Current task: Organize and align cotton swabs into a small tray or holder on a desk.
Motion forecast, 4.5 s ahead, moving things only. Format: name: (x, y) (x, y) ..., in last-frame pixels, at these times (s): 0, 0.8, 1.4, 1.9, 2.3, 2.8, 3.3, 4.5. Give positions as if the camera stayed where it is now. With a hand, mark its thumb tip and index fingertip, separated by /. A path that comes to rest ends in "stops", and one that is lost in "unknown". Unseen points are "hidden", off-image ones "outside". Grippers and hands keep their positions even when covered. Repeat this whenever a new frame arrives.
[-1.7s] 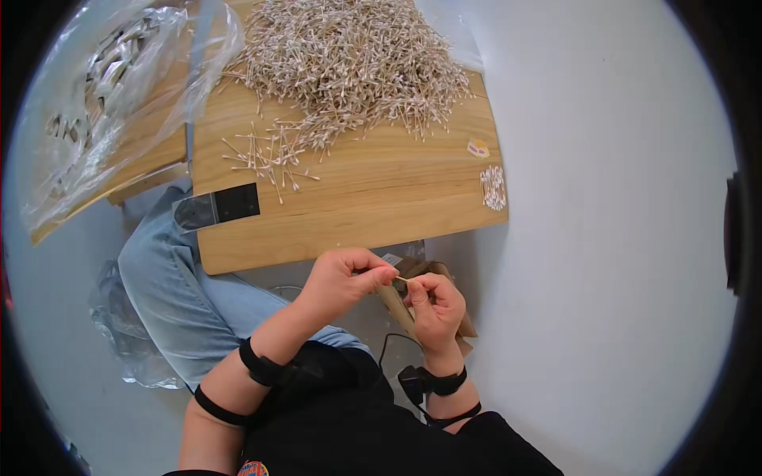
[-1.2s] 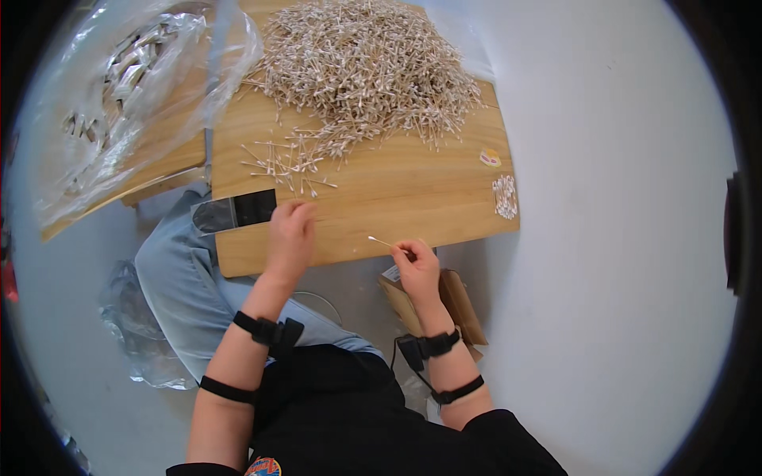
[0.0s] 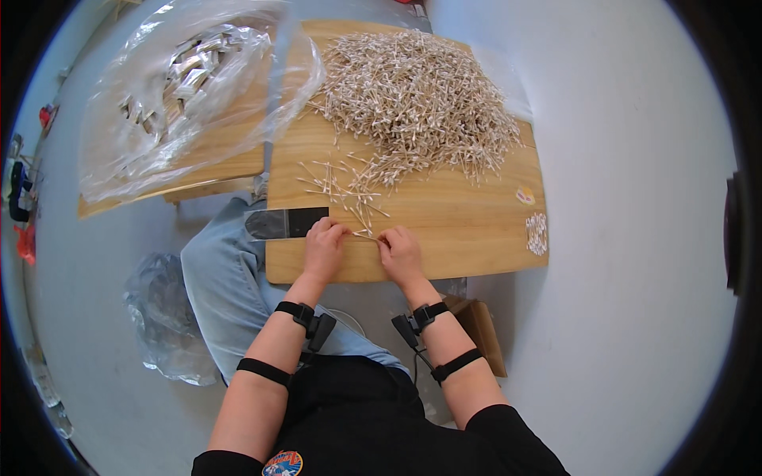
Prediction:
left hand: (344, 233)/(346, 232) (348, 243)/(346, 239) (350, 249)/(341, 221) stops
right hand: (381, 242)/(381, 239) (375, 227)/(379, 227) (377, 231)/(376, 228) (365, 243)/(368, 240) (401, 241)/(404, 240) (486, 232)/(490, 232) (391, 224)/(394, 222) (360, 210)/(366, 211)

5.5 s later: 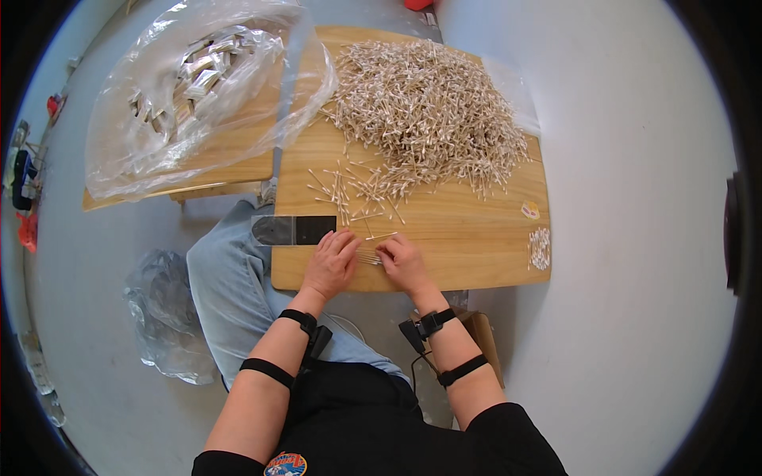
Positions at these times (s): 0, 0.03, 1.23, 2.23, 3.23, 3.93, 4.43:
right hand: (385, 249)/(386, 246) (383, 249)/(385, 245) (376, 239)/(377, 234) (377, 241)/(380, 239) (392, 217)/(401, 215) (398, 209)/(406, 209) (398, 242)/(401, 241)

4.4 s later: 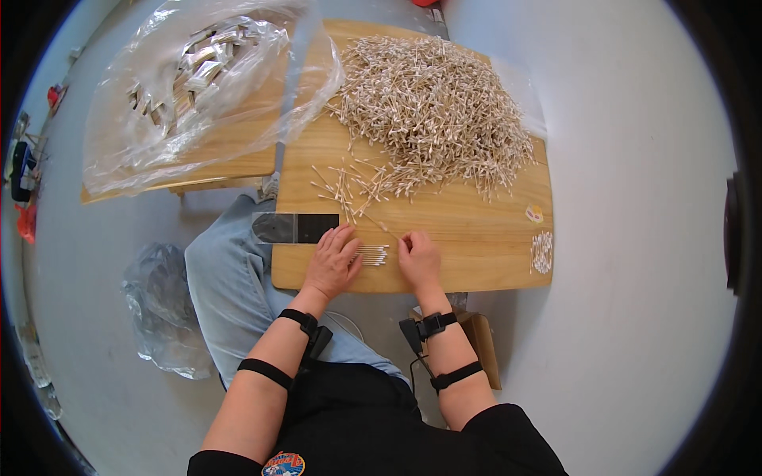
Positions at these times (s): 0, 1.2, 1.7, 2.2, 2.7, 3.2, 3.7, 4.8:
row of aligned cotton swabs: (371, 255) (368, 258) (371, 257) (369, 259) (365, 256) (364, 251) (358, 248) (353, 248)
left hand: (360, 256)/(359, 240) (355, 252)/(356, 245) (361, 256)/(364, 244) (357, 254)/(356, 235) (359, 259)/(352, 227) (361, 263)/(352, 227) (359, 257)/(347, 224) (354, 262)/(343, 231)
right hand: (401, 241)/(404, 240) (374, 223)/(369, 219) (380, 229)/(380, 224) (388, 224)/(391, 223) (383, 250)/(389, 227) (366, 266)/(381, 232) (360, 263)/(371, 233) (356, 263)/(367, 233)

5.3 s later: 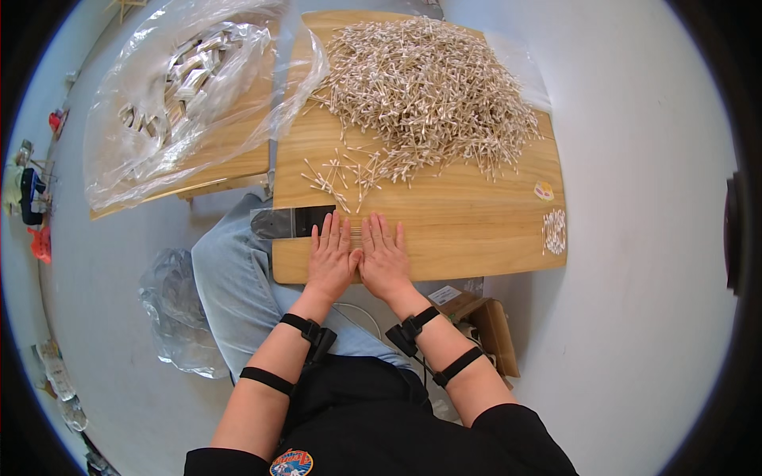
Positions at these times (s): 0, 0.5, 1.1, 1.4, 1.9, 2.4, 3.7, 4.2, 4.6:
row of aligned cotton swabs: (355, 237) (360, 230) (365, 222) (359, 218) (360, 219) (363, 222) stops
small scatter of loose cotton swabs: (339, 176) (339, 172) (401, 179) stops
left hand: (358, 250)/(346, 219) (357, 246)/(346, 216) (360, 229)/(347, 201) stops
right hand: (360, 253)/(366, 220) (319, 216)/(312, 191) (385, 223)/(391, 192) (359, 243)/(373, 210) (363, 239)/(371, 207) (390, 242)/(381, 235) (387, 242)/(378, 226) stops

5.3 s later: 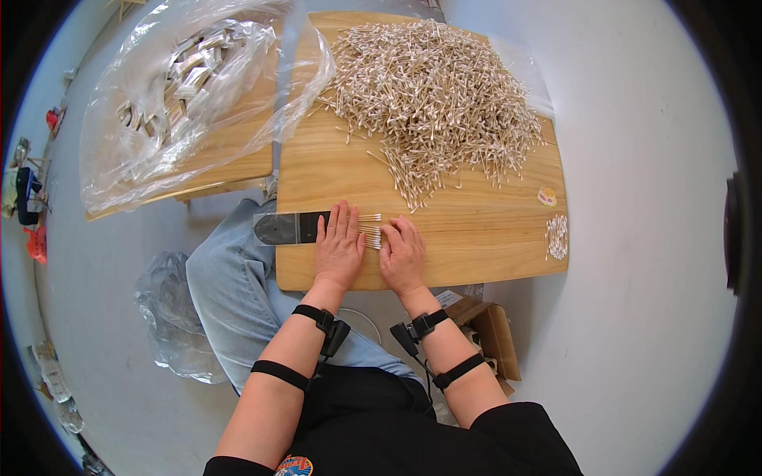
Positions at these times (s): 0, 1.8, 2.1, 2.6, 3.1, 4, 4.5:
row of aligned cotton swabs: (369, 232) (310, 224) (295, 222) (295, 227) (290, 228) stops
left hand: (362, 235)/(352, 206) (304, 230)/(298, 232) (304, 230)/(300, 232) (257, 212)/(273, 196) (251, 214)/(269, 197) (370, 257)/(370, 232) (374, 262)/(372, 235)
right hand: (385, 244)/(385, 222) (323, 237)/(328, 206) (311, 240)/(314, 208) (305, 248)/(325, 207) (297, 248)/(319, 207) (528, 202)/(529, 207) (539, 193)/(543, 205)

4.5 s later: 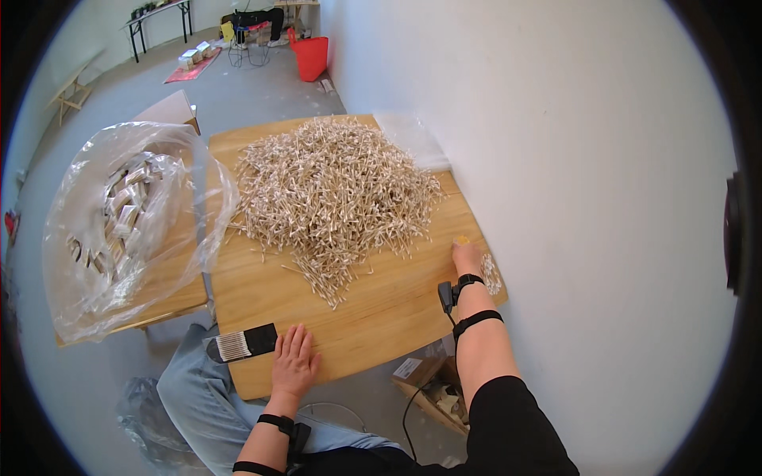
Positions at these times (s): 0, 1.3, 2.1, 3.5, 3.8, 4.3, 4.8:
small yellow label card: (462, 240) (252, 334) (248, 341) (236, 343) stops
left hand: (318, 357)/(309, 334) (199, 337)/(206, 323) (204, 337)/(212, 322) (203, 337)/(211, 322) (218, 336)/(228, 320) (269, 335)/(270, 324) (294, 334)/(288, 315)
right hand: (455, 242)/(464, 250) (268, 323)/(269, 319) (263, 330)/(265, 328) (247, 331)/(251, 328) (246, 328)/(249, 328) (319, 296)/(325, 293) (315, 321)/(318, 320)

